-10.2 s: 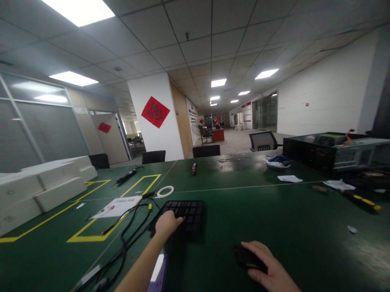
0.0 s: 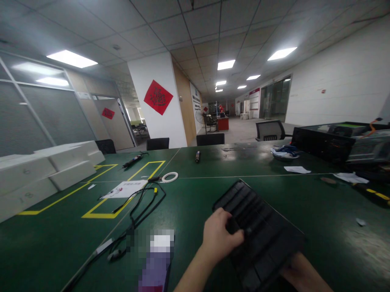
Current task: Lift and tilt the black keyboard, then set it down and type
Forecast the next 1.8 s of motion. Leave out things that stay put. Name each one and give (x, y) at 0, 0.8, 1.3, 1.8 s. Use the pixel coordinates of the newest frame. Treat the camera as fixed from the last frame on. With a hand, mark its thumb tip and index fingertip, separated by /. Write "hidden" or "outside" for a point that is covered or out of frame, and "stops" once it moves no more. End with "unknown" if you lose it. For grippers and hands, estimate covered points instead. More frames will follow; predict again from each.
black keyboard: (258, 233) (188, 204) stops
black computer mouse: hidden (299, 238) (298, 233) (297, 228)
left hand: (238, 231)/(231, 220) (148, 221)/(158, 206) (145, 225)/(153, 215) (161, 204)/(161, 201)
right hand: (270, 261)/(263, 237) (303, 247)/(293, 223) unknown

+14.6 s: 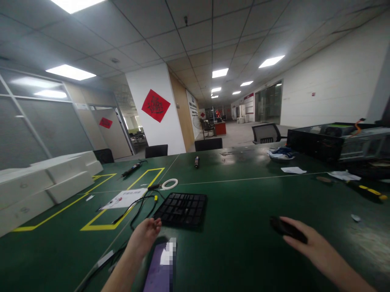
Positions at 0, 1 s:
black computer mouse: (287, 230) (262, 246)
left hand: (155, 222)/(155, 223) (188, 209)/(181, 213)
right hand: (289, 236)/(284, 221) (265, 257)/(256, 232)

